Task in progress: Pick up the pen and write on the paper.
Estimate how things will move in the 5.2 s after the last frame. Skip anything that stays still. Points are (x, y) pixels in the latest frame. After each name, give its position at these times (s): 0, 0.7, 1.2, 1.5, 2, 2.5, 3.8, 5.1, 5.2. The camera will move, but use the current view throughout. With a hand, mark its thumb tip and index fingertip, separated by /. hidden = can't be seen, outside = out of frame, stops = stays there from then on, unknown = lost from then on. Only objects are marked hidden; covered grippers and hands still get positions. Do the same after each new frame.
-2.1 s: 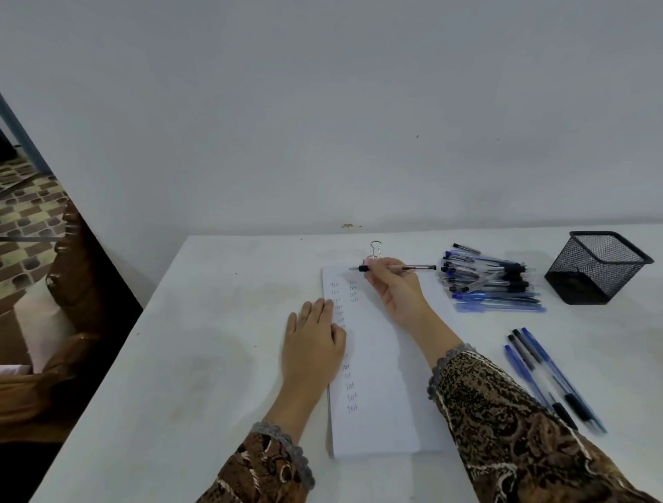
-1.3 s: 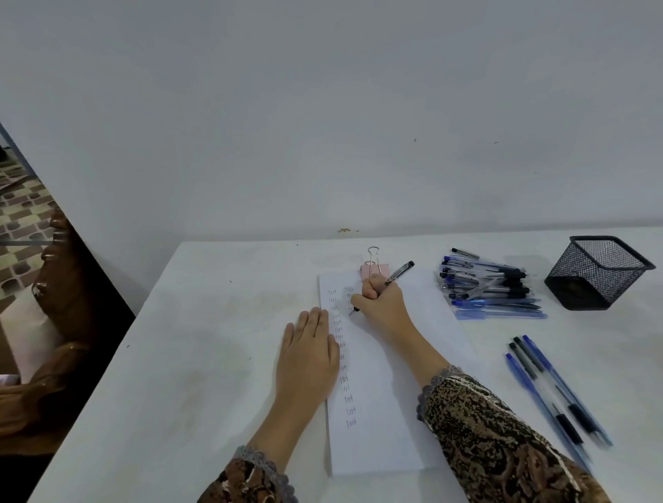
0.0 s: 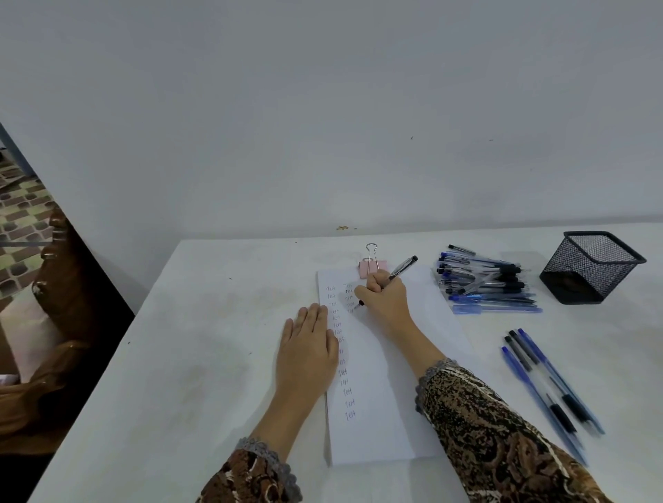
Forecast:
clear pen with black grip: (386, 282) (409, 291) (427, 308) (534, 300) (566, 379) stops
slim blue stick pen: (497, 309) (497, 309) (497, 309) (497, 309) (497, 309) (504, 306) (435, 367) (387, 291) (385, 292)
translucent blue pen cap: (466, 309) (466, 309) (466, 309) (466, 309) (466, 309) (475, 305) (381, 370) (386, 376) (386, 376)
right hand: (361, 294)/(383, 291) (416, 264)/(400, 279) (424, 290)/(404, 291) (530, 299)/(528, 298) (533, 311)/(521, 312) (492, 297)/(488, 292) (410, 370)/(415, 359) (359, 304)/(381, 301) (358, 304)/(379, 302)

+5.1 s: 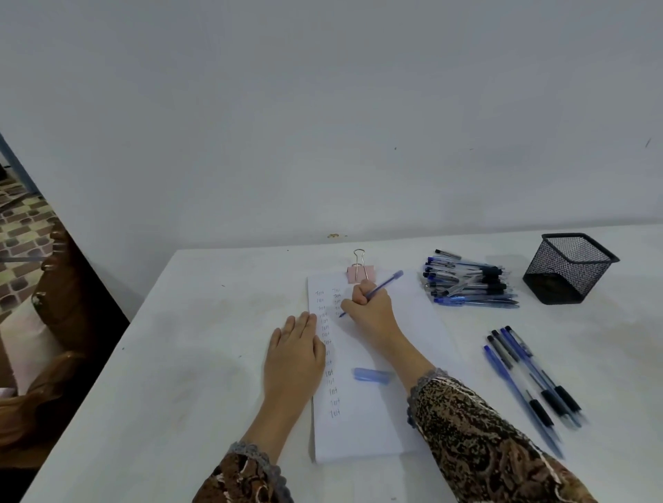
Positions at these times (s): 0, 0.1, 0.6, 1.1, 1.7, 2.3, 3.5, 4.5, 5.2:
slim blue stick pen: (372, 294) (369, 294) (371, 292) (371, 292) (383, 290) (449, 344) (496, 334) (560, 369) (557, 370)
translucent blue pen cap: (372, 375) (372, 375) (372, 375) (372, 375) (372, 375) (371, 362) (440, 310) (524, 330) (524, 334)
left hand: (312, 330)/(308, 303) (312, 330)/(309, 303) (313, 332)/(309, 306) (314, 335)/(310, 308) (313, 329)/(311, 308) (366, 364)/(376, 357) (345, 361)/(345, 351) (323, 348)/(314, 335) (323, 350)/(314, 335)
right hand: (346, 308)/(365, 303) (345, 307)/(364, 304) (346, 306)/(366, 303) (347, 305)/(367, 303) (359, 299)/(378, 299) (423, 321)/(432, 351) (468, 325)/(436, 315) (557, 366)/(542, 353) (463, 283)/(451, 271)

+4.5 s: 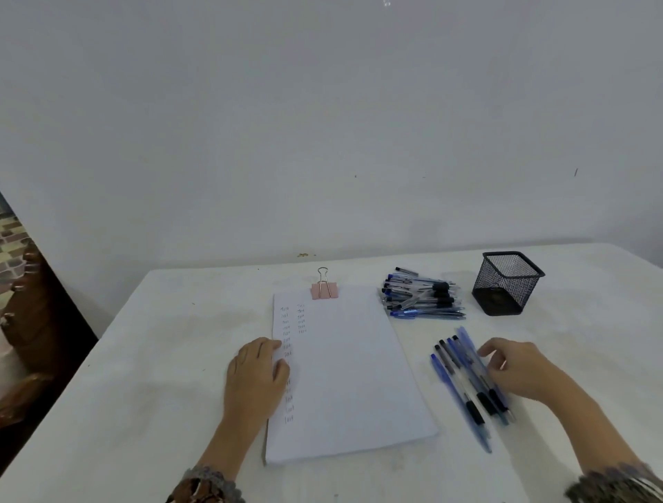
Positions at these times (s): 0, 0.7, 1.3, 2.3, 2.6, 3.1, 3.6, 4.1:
clear pen with black grip: hidden (420, 291) (434, 261) (332, 301) (343, 302) (331, 312) stops
left hand: (281, 359)/(277, 348) (281, 360)/(277, 348) (280, 360)/(277, 342) (273, 362)/(275, 324) stops
right hand: (493, 370)/(481, 359) (414, 297)/(404, 287) (434, 239)/(424, 231) (355, 284)/(323, 294) (328, 295)/(331, 297) (306, 323)/(328, 316) stops

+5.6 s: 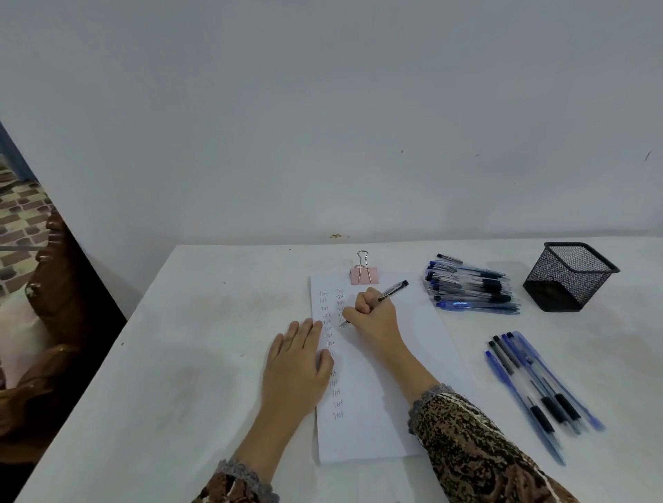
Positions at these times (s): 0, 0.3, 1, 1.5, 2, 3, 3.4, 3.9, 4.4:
clear pen with black grip: (375, 303) (397, 300) (422, 327) (486, 308) (534, 380) stops
blue retractable pen: (478, 306) (478, 306) (478, 306) (478, 306) (478, 306) (487, 288) (452, 298) (402, 299) (383, 302)
right hand: (351, 313)/(372, 312) (386, 278)/(390, 298) (419, 302)/(408, 301) (477, 303)/(471, 300) (504, 312)/(505, 312) (488, 282)/(475, 279) (483, 261)/(462, 302) (414, 278)/(375, 278) (355, 317)/(378, 309)

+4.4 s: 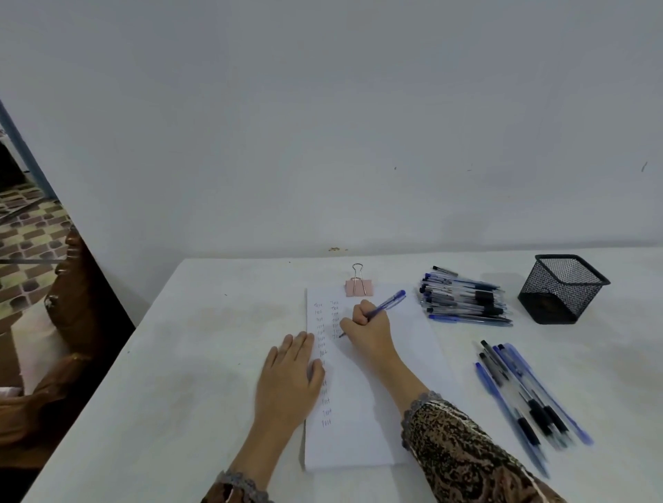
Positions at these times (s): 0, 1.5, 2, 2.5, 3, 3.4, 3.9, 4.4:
blue retractable pen: (373, 313) (367, 314) (368, 315) (385, 320) (393, 328) (474, 332) (494, 412) (494, 412)
right hand: (347, 328)/(368, 320) (343, 328)/(361, 327) (346, 327)/(363, 328) (392, 298)/(378, 305) (397, 310)/(390, 308) (470, 322)/(469, 325) (480, 350)/(483, 354) (464, 314)/(462, 314)

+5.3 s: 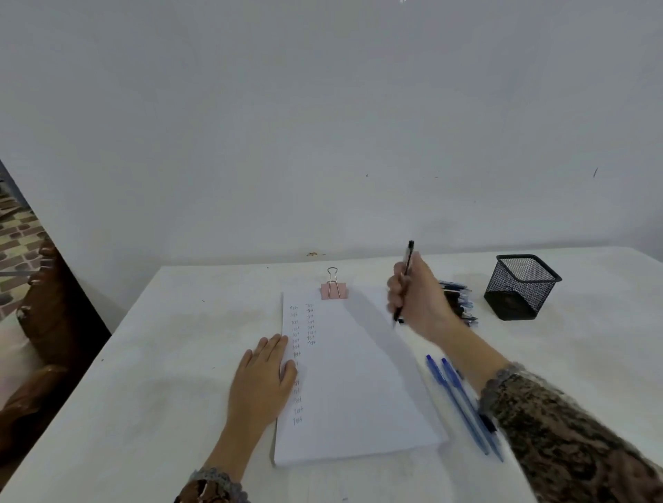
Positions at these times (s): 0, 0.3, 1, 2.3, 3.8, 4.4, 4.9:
clear pen with black grip: (404, 283) (365, 335) (345, 312) (332, 321) (334, 322) (353, 322) (370, 331)
left hand: (289, 358)/(282, 329) (288, 362)/(282, 329) (290, 355)/(282, 329) (274, 368)/(274, 329) stops
right hand: (403, 256)/(395, 277) (404, 307)/(380, 338) (365, 292)/(327, 299) (315, 337)/(332, 334) (320, 333)/(337, 333) (366, 300)/(348, 311) (370, 317)/(360, 327)

